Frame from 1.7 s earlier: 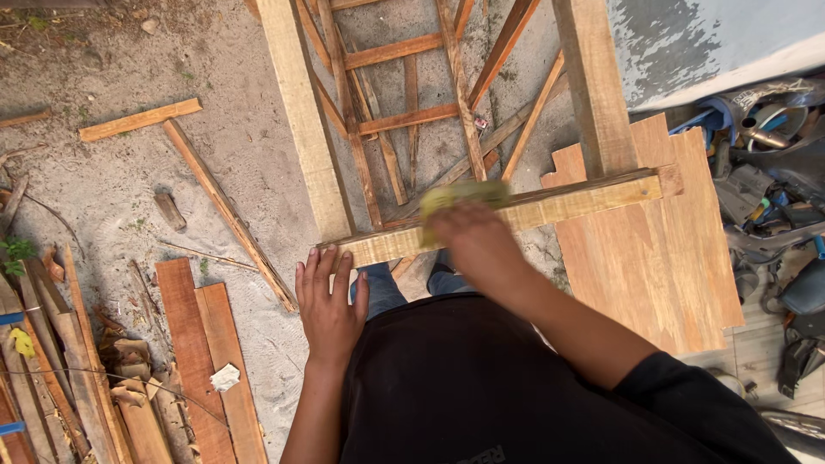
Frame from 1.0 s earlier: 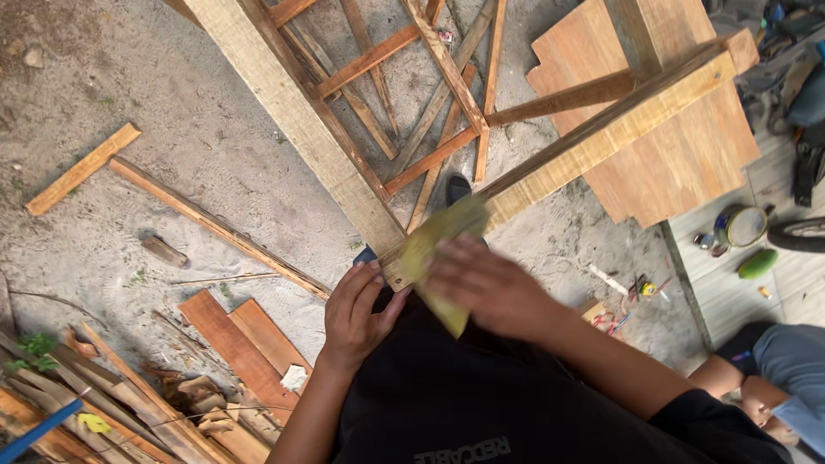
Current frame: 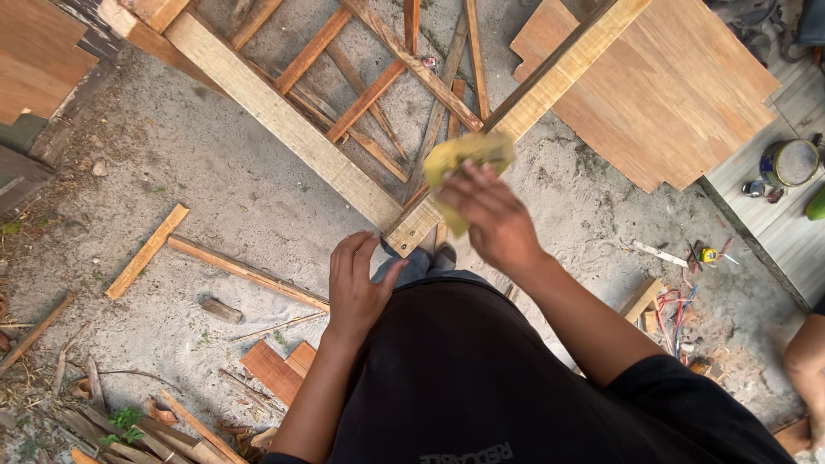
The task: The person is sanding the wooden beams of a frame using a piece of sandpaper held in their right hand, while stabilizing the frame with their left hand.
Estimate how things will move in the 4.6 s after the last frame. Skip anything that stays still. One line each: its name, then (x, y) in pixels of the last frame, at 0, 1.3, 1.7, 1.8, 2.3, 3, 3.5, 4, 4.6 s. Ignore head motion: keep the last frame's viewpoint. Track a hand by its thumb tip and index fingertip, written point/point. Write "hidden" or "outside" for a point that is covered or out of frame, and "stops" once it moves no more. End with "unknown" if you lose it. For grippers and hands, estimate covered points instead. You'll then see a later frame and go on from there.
yellow and gray sandpaper sheet: (463, 171) (415, 252) (402, 269) (363, 243) (266, 163) (341, 219) (345, 218) (339, 215) (252, 154)
left hand: (403, 261)/(376, 239) (308, 214)/(315, 189) (287, 199)/(300, 176) (261, 173)/(275, 152) (191, 141)/(211, 119) (159, 104)/(184, 84) (168, 96)/(189, 81) (165, 94)/(183, 79) (173, 103)/(196, 82)
right hand: (456, 207)/(430, 196) (377, 280)/(379, 244) (360, 279)/(365, 248) (322, 257)/(329, 223) (256, 192)/(251, 156) (311, 211)/(326, 191) (314, 207)/(330, 190) (303, 201)/(319, 186) (237, 172)/(245, 142)

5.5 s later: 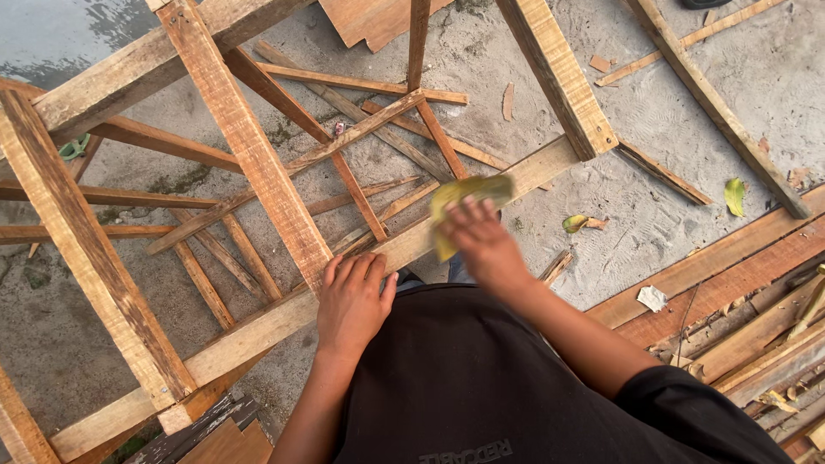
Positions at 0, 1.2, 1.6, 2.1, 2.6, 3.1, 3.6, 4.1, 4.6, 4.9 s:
yellow and gray sandpaper sheet: (465, 208) (460, 210) (485, 179) (481, 190) (471, 187) (409, 232) (392, 229) (435, 194) (443, 200) (494, 176)
left hand: (394, 276)/(381, 257) (383, 272)/(382, 253) (383, 266)/(381, 248) (382, 264)/(380, 246) (382, 265)/(380, 246) (373, 267)/(374, 244) (361, 267)/(362, 246) (368, 263)/(369, 246) stops
right hand: (463, 237)/(441, 222) (461, 238)/(438, 225) (468, 215)/(451, 199) (471, 214)/(448, 199) (462, 215)/(439, 203) (418, 265)/(393, 250) (395, 266)/(371, 253) (417, 239)/(397, 225) (438, 237)/(412, 224) (474, 208)/(460, 193)

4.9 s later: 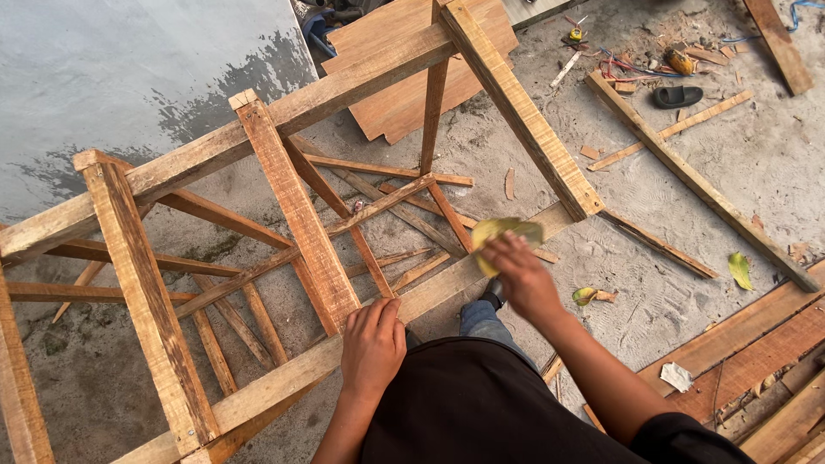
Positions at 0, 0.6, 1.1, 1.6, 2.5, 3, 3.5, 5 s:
yellow and gray sandpaper sheet: (503, 240) (484, 258) (457, 286) (526, 232) (495, 246) (367, 288) (339, 264) (313, 282)
left hand: (393, 316)/(395, 300) (395, 314)/(396, 299) (396, 315)/(396, 300) (397, 315)/(397, 299) (394, 315)/(394, 300) (388, 345)/(368, 333) (375, 357)/(350, 349) (336, 389)/(306, 381)
right hand: (487, 268)/(474, 255) (491, 279)/(469, 271) (477, 305)/(457, 294) (506, 261)/(497, 249) (483, 280)/(467, 265) (392, 312)/(361, 307) (361, 288)/(337, 294) (355, 339)/(356, 327)

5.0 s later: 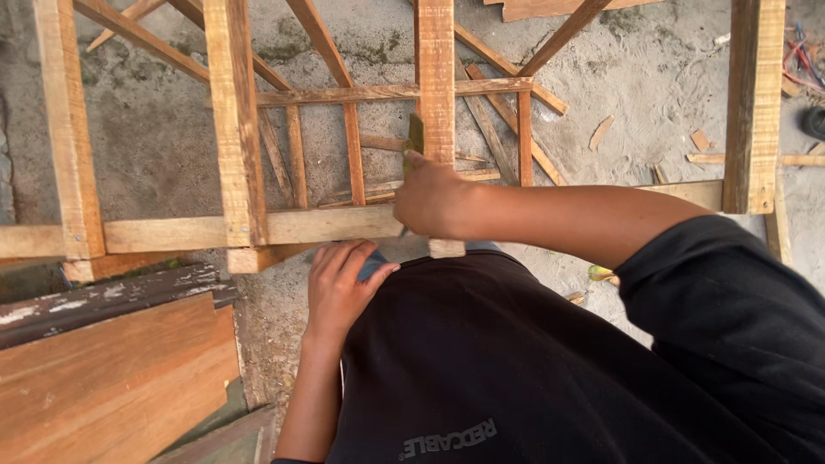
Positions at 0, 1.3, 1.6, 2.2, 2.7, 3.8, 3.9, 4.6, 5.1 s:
yellow and gray sandpaper sheet: (414, 148) (377, 204) (364, 195) (293, 208) (362, 218) (345, 224) (377, 204) (332, 235) (373, 209)
left hand: (397, 267)/(372, 246) (278, 273)/(272, 242) stops
right hand: (432, 228)/(436, 216) (358, 227)/(347, 208) (326, 205)/(320, 195) (305, 222)/(300, 212) (353, 248)/(335, 220) (345, 242)/(332, 223) (364, 232)/(354, 208) (344, 258)/(313, 232) (354, 231)/(341, 213)

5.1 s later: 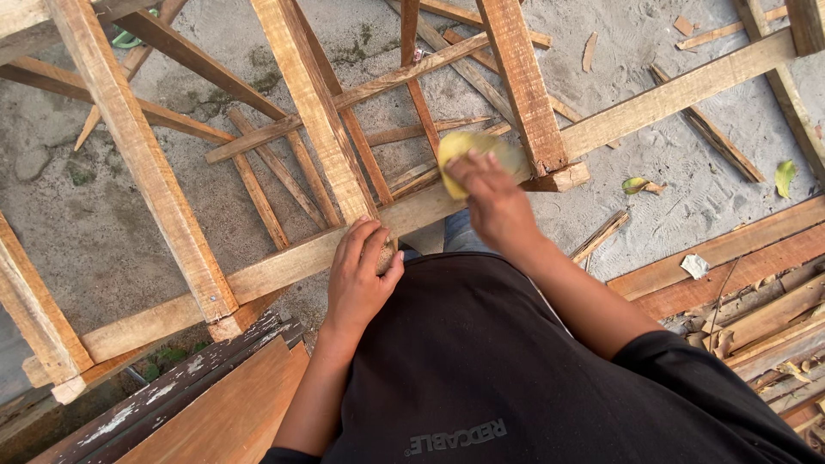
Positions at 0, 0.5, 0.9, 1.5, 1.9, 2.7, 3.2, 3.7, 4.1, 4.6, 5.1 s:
yellow and gray sandpaper sheet: (474, 160) (459, 161) (444, 167) (467, 146) (417, 192) (455, 179) (437, 194) (344, 135) (311, 152) (339, 172) (338, 84)
left hand: (399, 254)/(385, 230) (399, 251)/(386, 229) (401, 250)/(387, 226) (398, 249)/(386, 228) (401, 249)/(388, 227) (402, 250)/(389, 228) (405, 251)/(374, 224) (394, 253)/(351, 257) (390, 246)/(351, 250) stops
right hand: (461, 188)/(444, 175) (444, 187)/(442, 180) (426, 189)/(419, 183) (446, 179)/(435, 170) (434, 213)/(411, 201) (445, 217)/(426, 191) (440, 222)/(417, 206) (376, 190)/(341, 185) (349, 182)/(331, 195) (378, 183)/(351, 206) (361, 110)/(343, 110)

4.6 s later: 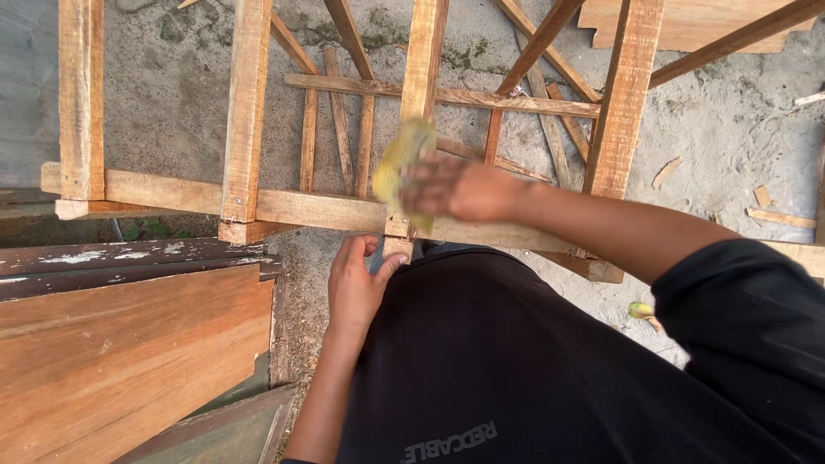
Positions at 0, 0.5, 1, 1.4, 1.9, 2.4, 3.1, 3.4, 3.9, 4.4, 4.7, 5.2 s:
yellow and gray sandpaper sheet: (404, 171) (445, 96) (448, 154) (447, 158) (448, 148) (453, 136) (456, 124) (455, 127) (416, 144) (408, 161) stops
left hand: (404, 257)/(374, 244) (403, 258)/(374, 242) (403, 256)/(377, 241) (406, 254)/(379, 239) (407, 254)/(380, 239) (406, 256)/(379, 240) (404, 253)/(378, 240) (404, 254)/(377, 236) (416, 254)/(390, 229) (415, 250)/(384, 222) (413, 249)/(383, 224) (412, 248)/(388, 234)
right hand: (431, 199)/(397, 207) (452, 128)/(436, 119) (452, 142)/(443, 147) (434, 147)/(463, 149) (446, 133)/(446, 128) (456, 120)/(453, 120) (452, 126)/(457, 135) (450, 130)/(455, 135) (431, 162)/(411, 149) (436, 182)/(395, 175) (425, 190)/(393, 184) (432, 180)/(396, 178)

